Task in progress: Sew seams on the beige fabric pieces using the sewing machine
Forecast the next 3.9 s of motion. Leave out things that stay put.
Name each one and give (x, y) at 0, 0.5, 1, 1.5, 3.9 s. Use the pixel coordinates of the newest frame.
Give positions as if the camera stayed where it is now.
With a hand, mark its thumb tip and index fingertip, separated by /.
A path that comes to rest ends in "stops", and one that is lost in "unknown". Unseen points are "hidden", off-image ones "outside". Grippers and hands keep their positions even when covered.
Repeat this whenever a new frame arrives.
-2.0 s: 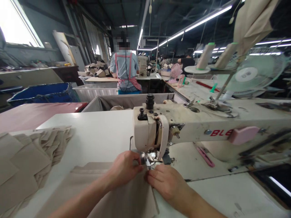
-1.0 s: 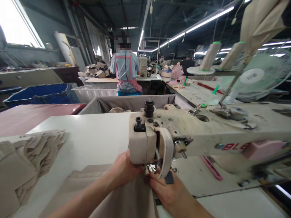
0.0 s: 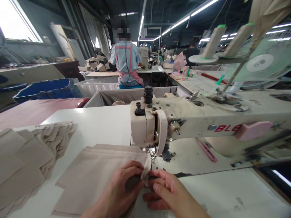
beige fabric piece: (101, 179) (102, 179) (104, 177) (105, 178) (130, 191)
left hand: (142, 182)/(146, 181) (138, 178)/(144, 177) (146, 187)/(152, 181) (149, 196)/(153, 190) (132, 168)/(129, 156)
right hand: (151, 180)/(147, 173) (150, 180)/(155, 168) (145, 182)/(144, 183) (149, 187)/(145, 192) (154, 195)/(145, 188)

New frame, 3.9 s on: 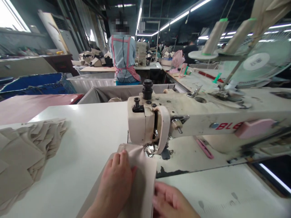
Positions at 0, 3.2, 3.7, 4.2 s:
beige fabric piece: (127, 191) hidden (120, 183) (120, 160)

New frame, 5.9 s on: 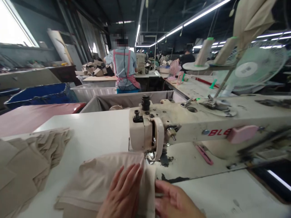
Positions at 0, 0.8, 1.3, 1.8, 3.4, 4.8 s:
beige fabric piece: (107, 184) (106, 181) (108, 178) (107, 172) (107, 165) (105, 165)
left hand: (130, 191)/(143, 174) (142, 163)/(142, 168) (141, 159)/(142, 164) (141, 151)/(142, 155) (144, 166)/(149, 166) (142, 164)/(146, 169)
right hand: (151, 195)/(144, 184) (153, 189)/(146, 168) (153, 181)/(143, 165) (154, 182)/(144, 172) (157, 189)/(145, 170) (164, 183)/(148, 166)

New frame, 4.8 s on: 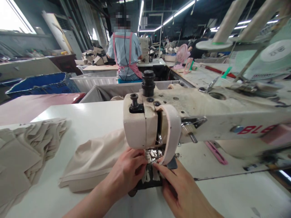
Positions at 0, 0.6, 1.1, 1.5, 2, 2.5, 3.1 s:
beige fabric piece: (101, 161) (101, 159) (102, 158) (100, 154) (97, 155) (91, 168) (82, 185)
left hand: (143, 161)/(147, 167) (142, 162)/(146, 168) (142, 155)/(144, 162) (140, 150)/(142, 155) (140, 148)/(143, 153) unknown
right hand: (168, 184)/(150, 164) (166, 178)/(149, 163) (166, 175)/(149, 160) (166, 177)/(152, 166) (166, 178)/(150, 164) (164, 180)/(150, 164) (166, 178)/(152, 166)

